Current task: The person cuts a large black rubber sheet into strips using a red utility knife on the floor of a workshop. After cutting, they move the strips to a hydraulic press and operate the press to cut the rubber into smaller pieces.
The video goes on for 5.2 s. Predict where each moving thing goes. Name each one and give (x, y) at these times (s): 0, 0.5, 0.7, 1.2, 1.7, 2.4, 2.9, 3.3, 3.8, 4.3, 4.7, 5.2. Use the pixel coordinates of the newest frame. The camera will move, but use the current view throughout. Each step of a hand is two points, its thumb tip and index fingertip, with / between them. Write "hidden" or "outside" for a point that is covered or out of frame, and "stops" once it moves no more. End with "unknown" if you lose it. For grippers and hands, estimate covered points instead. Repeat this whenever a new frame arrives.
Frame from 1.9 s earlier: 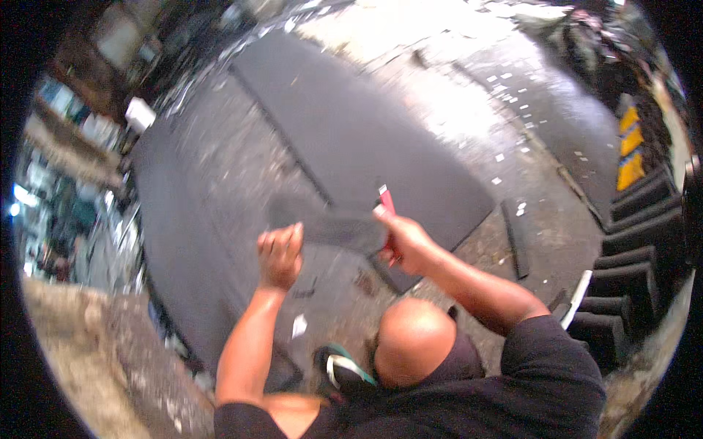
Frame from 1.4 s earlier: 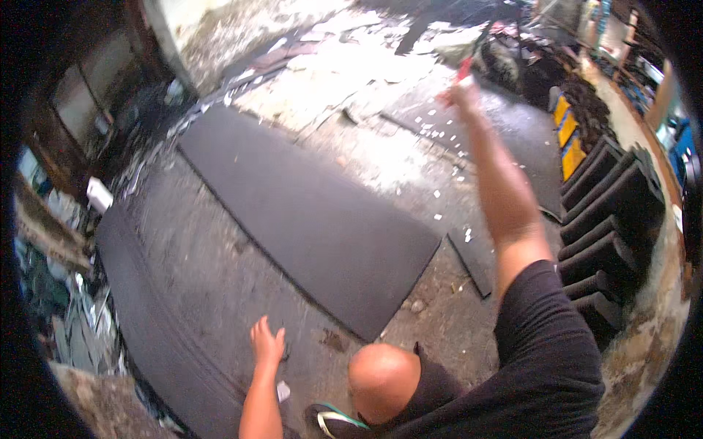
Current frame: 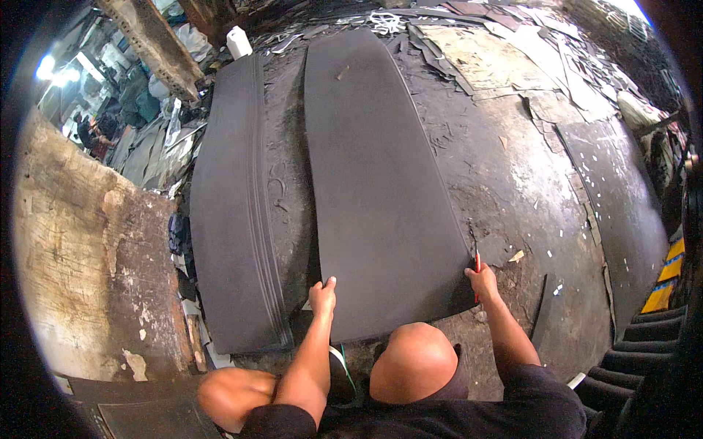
red utility knife: (478, 269) (491, 240) (418, 243) (306, 280) (395, 233) (442, 265) (442, 263) (443, 260) (442, 258) (441, 259) (443, 262) (442, 269)
large black rubber sheet: (228, 203) (228, 203) (236, 211) (243, 203) (314, 193) (383, 183) (382, 182) (382, 180) (382, 181) (383, 198) (390, 212) (387, 180)
left hand: (334, 277)/(331, 286) (275, 269)/(270, 269) (222, 290)/(211, 298) (224, 312)/(214, 320) (328, 285)/(318, 284) (362, 292)/(351, 287) (362, 296)/(354, 291) (361, 294)/(352, 292) (360, 293)/(350, 288) (356, 295)/(348, 290) (354, 300)/(345, 295) (360, 303)/(356, 293)
right hand: (469, 269)/(477, 268) (483, 249)/(489, 243) (409, 255)/(414, 250) (299, 299)/(311, 298) (388, 244)/(396, 239) (436, 272)/(442, 264) (435, 272)/(442, 266) (434, 269)/(442, 265) (435, 268)/(441, 263) (431, 268)/(441, 265) (434, 272)/(445, 269) (431, 280)/(442, 277)

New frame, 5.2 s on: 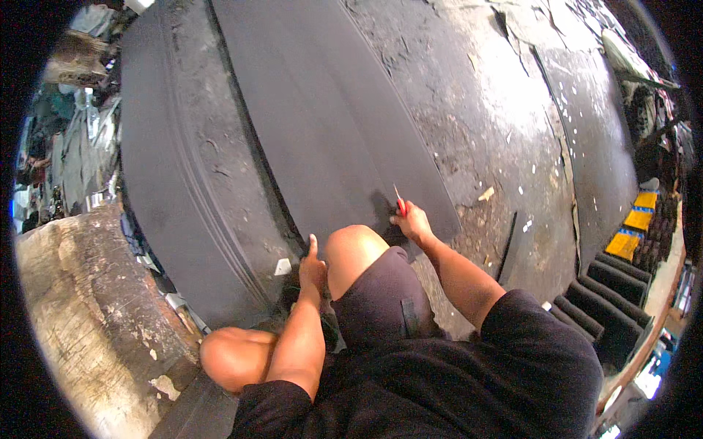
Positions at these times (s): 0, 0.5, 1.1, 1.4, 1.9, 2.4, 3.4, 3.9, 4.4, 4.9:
red utility knife: (401, 205) (401, 216) (307, 18) (305, 24) (308, 27) (308, 29) outside (286, 4) (320, 58) (309, 48)
large black rubber sheet: (324, 115) (303, 91) (310, 78) (314, 75) (318, 71) (299, 86) stops
left hand: (323, 254)/(316, 242) (301, 225)/(302, 228) (244, 75)/(237, 84) (247, 80)/(237, 88) (245, 79)/(236, 86) outside (253, 0)/outside outside (273, 25)/(258, 17) (334, 164)/(304, 124)
right hand: (391, 219)/(402, 213) (391, 226)/(399, 219) (301, 25)/(311, 23) (298, 26)/(308, 25) (302, 29)/(312, 28) (302, 32)/(311, 29) outside (289, 10)/(293, 7) (325, 67)/(328, 65) (312, 61)/(318, 58)

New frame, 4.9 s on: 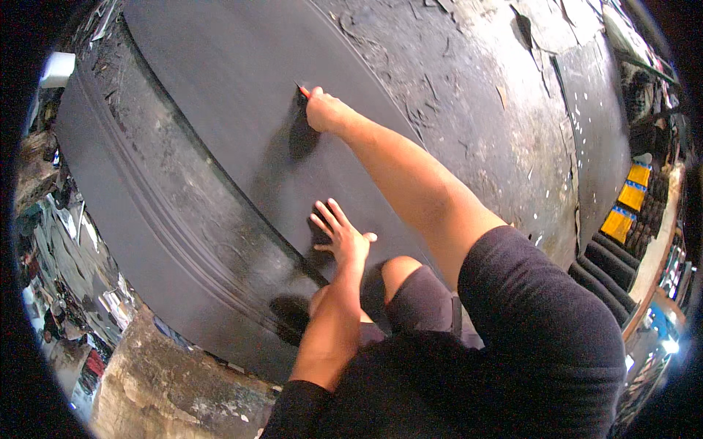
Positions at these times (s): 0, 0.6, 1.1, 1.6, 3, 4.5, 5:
red utility knife: (305, 93) (443, 278) (483, 256) (485, 300) (436, 273) (289, 259) (231, 287)
large black rubber sheet: (269, 115) (269, 115) (269, 115) (313, 211) (244, 187) (225, 338) (195, 317)
long black rubber strip: hidden hidden hidden (402, 245) (331, 209) (245, 268) (205, 274)
left hand: (373, 237)/(330, 201) (359, 218)/(318, 179) (368, 254)/(325, 260) (370, 284)/(338, 286) (348, 278)/(335, 277) (311, 409)/(271, 417) (290, 365)/(272, 368)
right hand: (317, 114)/(320, 105) (450, 293)/(451, 283) (477, 260)/(488, 249) (481, 307)/(483, 298) (429, 286)/(426, 274) (268, 274)/(271, 261) (231, 300)/(227, 282)

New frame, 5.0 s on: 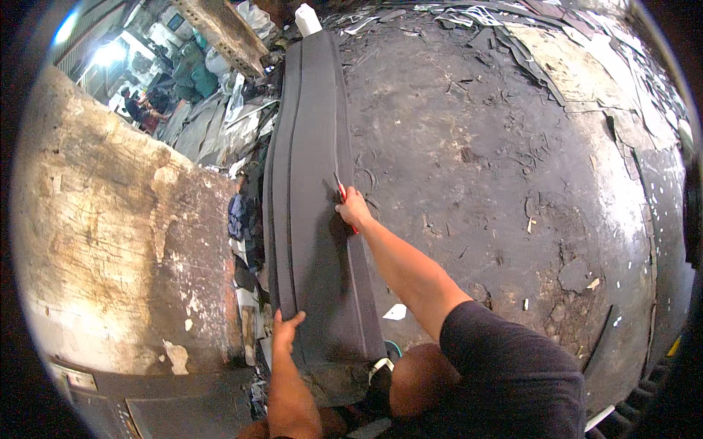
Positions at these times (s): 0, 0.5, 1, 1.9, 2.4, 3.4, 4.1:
red utility knife: (344, 198) (356, 238) (583, 365) hidden hidden hidden hidden
large black rubber sheet: (286, 198) (282, 196) (306, 180) hidden hidden hidden hidden
long black rubber strip: (319, 198) (308, 212) (321, 193) hidden hidden hidden hidden
left hand: (304, 314)/(278, 311) (272, 308)/(258, 305) (285, 165)/(276, 147) unknown
right hand: (333, 206)/(344, 194) (364, 249)/(364, 241) (574, 361)/(588, 364) unknown

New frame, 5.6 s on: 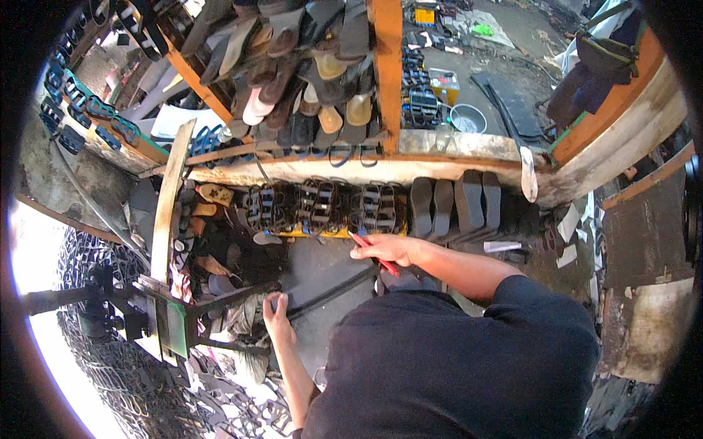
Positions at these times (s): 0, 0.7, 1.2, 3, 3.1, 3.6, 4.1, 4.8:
red utility knife: (368, 248) (363, 260) (398, 192) (289, 263) (286, 271) (278, 289) (276, 294) (266, 285)
short black rubber strip: (330, 292) (306, 256) (368, 169) hidden hidden hidden hidden hidden
bunch of short black rubber strips: (330, 296) (303, 260) (364, 171) hidden hidden hidden hidden hidden
left hand: (283, 297)/(280, 297) (259, 239)/(255, 229) (247, 293)/(237, 286) (290, 243)/(294, 235) (286, 247)/(292, 241) (279, 267)/(287, 266) (276, 268)/(286, 271) (270, 264)/(279, 262)
right hand: (352, 254)/(356, 257) (345, 257)/(351, 262) (388, 179)/(393, 182) (279, 231)/(287, 220) (276, 240)/(286, 229) (273, 259)/(281, 248) (272, 267)/(282, 258) (267, 257)/(276, 252)

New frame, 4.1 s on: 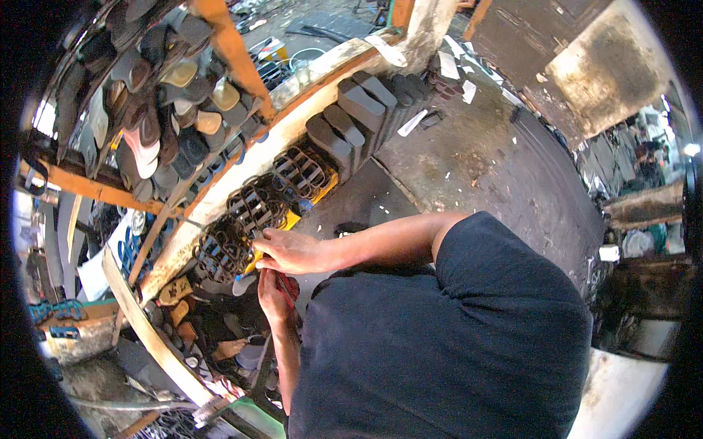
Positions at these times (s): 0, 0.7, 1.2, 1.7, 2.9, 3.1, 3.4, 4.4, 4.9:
red utility knife: (289, 288) (274, 287) (262, 285) (267, 274) (257, 263) (250, 267) (250, 281) (273, 206) (305, 130)
left hand: (267, 266)/(276, 261) (259, 263)/(265, 256) (243, 259)/(255, 254) (247, 262)/(259, 252) (254, 273)/(257, 262) (254, 279)/(252, 270) (250, 289)/(253, 278) (275, 220)/(269, 205) (276, 280)/(272, 284)
right hand: (264, 265)/(263, 250) (252, 260)/(253, 248) (241, 263)/(241, 250) (252, 259)/(251, 246) (279, 266)/(273, 259) (270, 261)/(272, 260) (271, 281)/(267, 275) (282, 224)/(291, 222) (303, 136)/(314, 131)

